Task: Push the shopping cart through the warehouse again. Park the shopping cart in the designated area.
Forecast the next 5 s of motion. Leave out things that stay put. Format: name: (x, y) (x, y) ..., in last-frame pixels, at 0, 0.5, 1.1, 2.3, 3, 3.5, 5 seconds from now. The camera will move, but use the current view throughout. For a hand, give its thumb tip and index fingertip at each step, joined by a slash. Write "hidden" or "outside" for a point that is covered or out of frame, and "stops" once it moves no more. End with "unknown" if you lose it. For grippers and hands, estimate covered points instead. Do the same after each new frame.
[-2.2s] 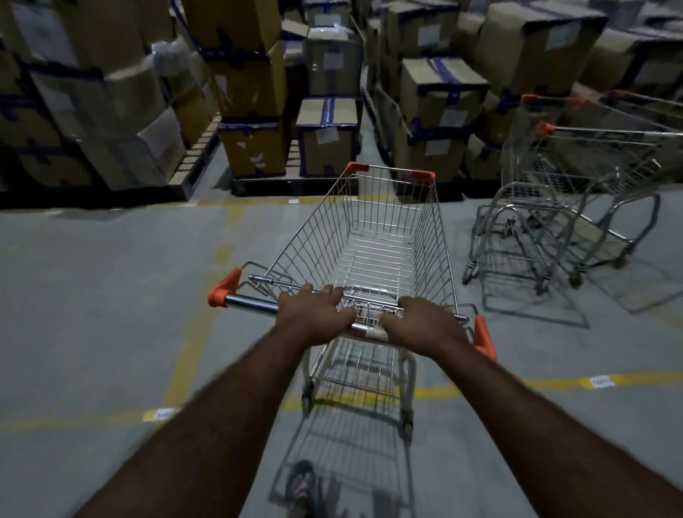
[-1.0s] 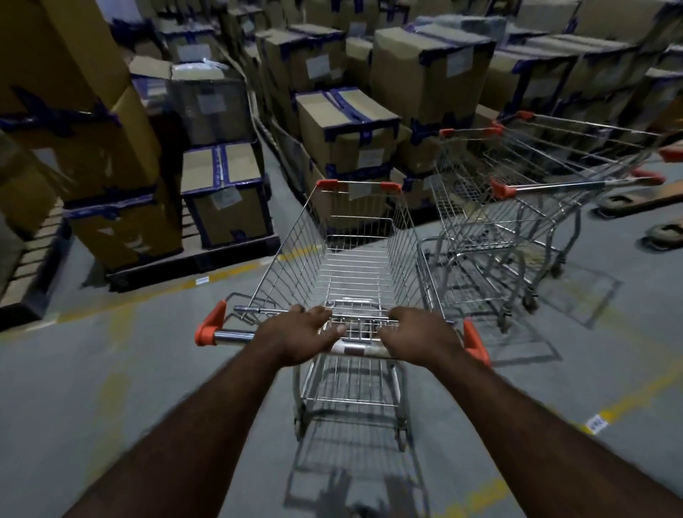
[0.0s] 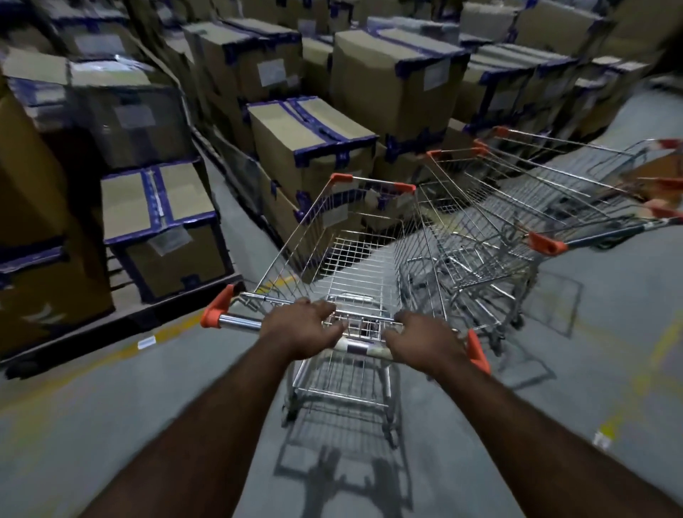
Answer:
wire shopping cart with two red front corners: (355, 283) (366, 256) (383, 244) (603, 277) hidden hidden hidden
left hand: (349, 319)/(334, 298) (411, 292)/(384, 287) (426, 294)/(410, 290) outside unknown
right hand: (385, 326)/(395, 318) (424, 288)/(432, 289) (442, 282)/(454, 277) outside unknown

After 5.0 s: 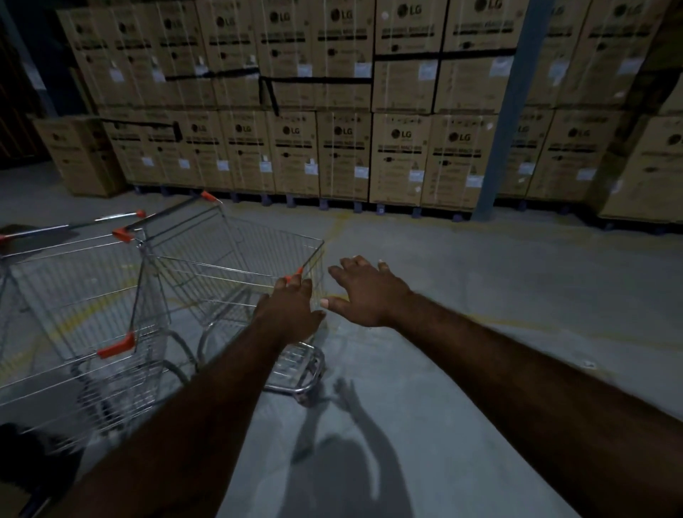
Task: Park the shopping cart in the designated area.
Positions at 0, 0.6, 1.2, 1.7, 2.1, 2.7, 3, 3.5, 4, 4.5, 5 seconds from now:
wire shopping cart with red front-right corner: (243, 278) (262, 234) (257, 239) (282, 240) (304, 259) (344, 297) (348, 327) (364, 358) (372, 354) (392, 336) (419, 365)
left hand: (322, 309)/(305, 275) (309, 257)/(297, 263) (299, 270)/(298, 272) (313, 278)/(307, 281) (331, 300)/(331, 311) (355, 289)/(355, 311) (373, 316)/(375, 330) (391, 346)/(390, 352) (396, 356)/(391, 365) (341, 303)/(339, 321) (423, 349)/(432, 371)
right hand: (322, 297)/(331, 263) (308, 247)/(309, 241) (306, 258)/(303, 258) (321, 266)/(316, 271) (347, 286)/(337, 295) (378, 309)/(369, 314) (349, 296)/(343, 302) (316, 288)/(307, 294) (308, 281)/(296, 295) (363, 292)/(355, 298) (380, 333)/(366, 345)

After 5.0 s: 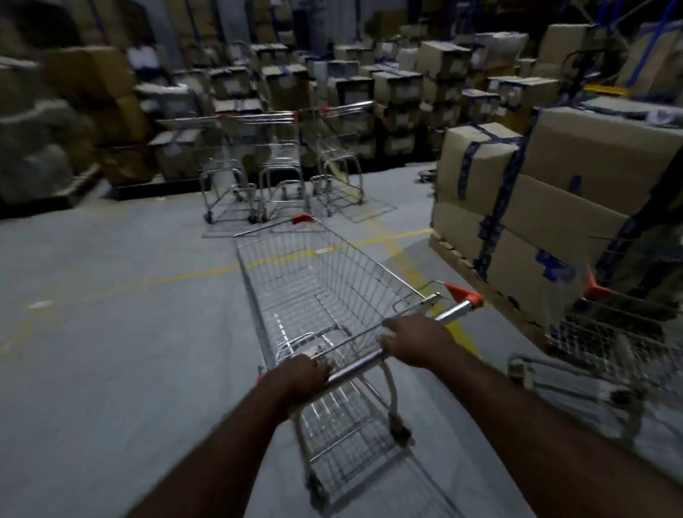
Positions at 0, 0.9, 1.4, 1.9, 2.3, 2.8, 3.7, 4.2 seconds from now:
wire shopping cart with red front-right corner: (326, 310) (246, 260) (229, 229) (211, 198) (182, 183) (141, 165) (112, 138) (97, 128)
left hand: (330, 356)/(316, 371) (231, 303)/(214, 309) (227, 269)/(214, 274) (200, 234)/(191, 241) (174, 217)/(165, 223) (133, 194)/(129, 198) (106, 160)/(104, 165) (90, 148)/(90, 152)
right hand: (379, 337)/(387, 333) (290, 293)/(306, 292) (278, 253)/(290, 252) (248, 216)/(256, 219) (216, 200)/(223, 203) (176, 182)/(183, 184) (142, 150)/(148, 154) (124, 141)/(132, 147)

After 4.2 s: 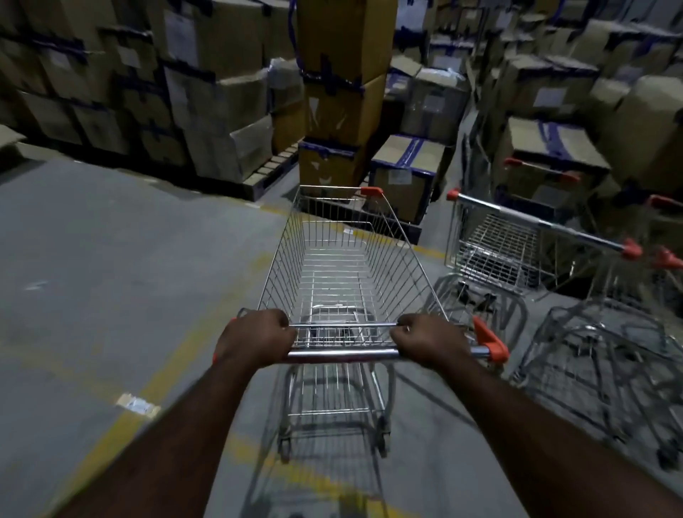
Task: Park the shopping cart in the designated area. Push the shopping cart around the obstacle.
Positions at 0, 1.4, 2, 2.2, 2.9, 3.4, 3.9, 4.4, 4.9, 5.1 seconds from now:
wire shopping cart with red front-right corner: (339, 286) (353, 146) (352, 137) (348, 138) (350, 135) (362, 146) hidden hidden hidden hidden
left hand: (291, 328)/(286, 325) (318, 169)/(317, 173) (331, 160)/(328, 165) (336, 161)/(332, 165) (347, 164)/(348, 167) (449, 183)/(460, 176) outside unknown
right hand: (391, 330)/(397, 334) (371, 175)/(379, 182) (386, 172)/(387, 189) (395, 174)/(398, 189) (380, 174)/(400, 179) (458, 176)/(489, 177) outside unknown

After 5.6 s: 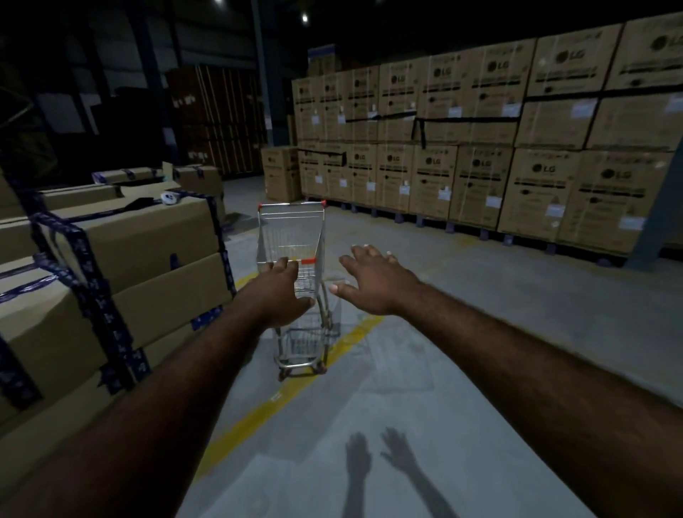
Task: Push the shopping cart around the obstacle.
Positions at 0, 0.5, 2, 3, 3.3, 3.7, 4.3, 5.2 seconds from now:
wire shopping cart with red front-left corner: (296, 267) (296, 267) (287, 248) (273, 290) (281, 299) (281, 300) (289, 310) (315, 352)
left hand: (313, 297)/(293, 254) (318, 230)/(306, 211) (323, 193)/(314, 193) (298, 208)/(288, 212) (298, 211)/(287, 211) (294, 214)/(291, 218) (298, 220)/(298, 227) (326, 237)/(330, 246)
right hand: (331, 283)/(341, 252) (325, 220)/(333, 206) (326, 187)/(323, 184) (287, 202)/(285, 205) (284, 207)/(279, 214) (283, 209)/(275, 216) (294, 217)/(288, 224) (314, 239)/(305, 249)

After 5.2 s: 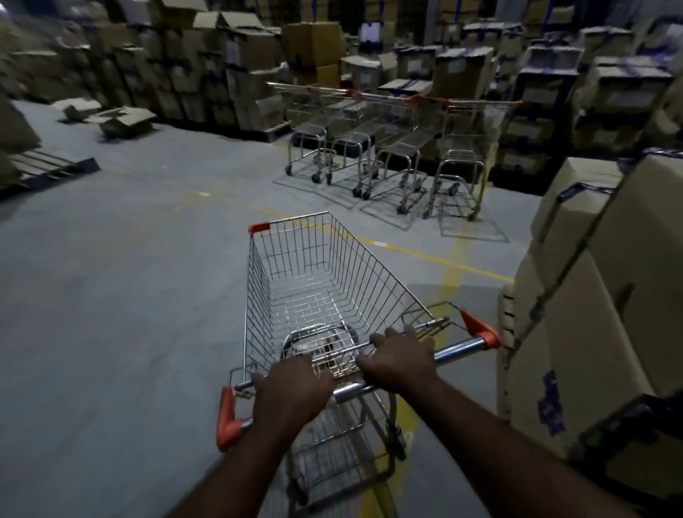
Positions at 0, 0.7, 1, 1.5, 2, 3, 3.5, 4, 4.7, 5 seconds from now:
wire shopping cart with red front-left corner: (320, 310) (286, 233) (258, 207) (223, 174) (208, 147) (184, 115) (190, 104) (196, 96) (210, 90) (219, 86)
left hand: (327, 369)/(313, 369) (267, 269)/(260, 273) (235, 234)/(231, 237) (208, 192)/(204, 199) (189, 160)/(184, 170) (168, 124)/(167, 128) (173, 112)/(173, 115) (180, 103)/(181, 106) (198, 96)/(198, 100) (205, 92)/(205, 95)
right hand: (357, 356)/(371, 338) (308, 265)/(313, 254) (272, 233)/(283, 227) (236, 188)/(253, 193) (219, 162)/(232, 165) (189, 125)/(199, 129) (191, 111)/(202, 116) (195, 103)/(205, 108) (206, 93)/(217, 98) (216, 91)/(224, 95)

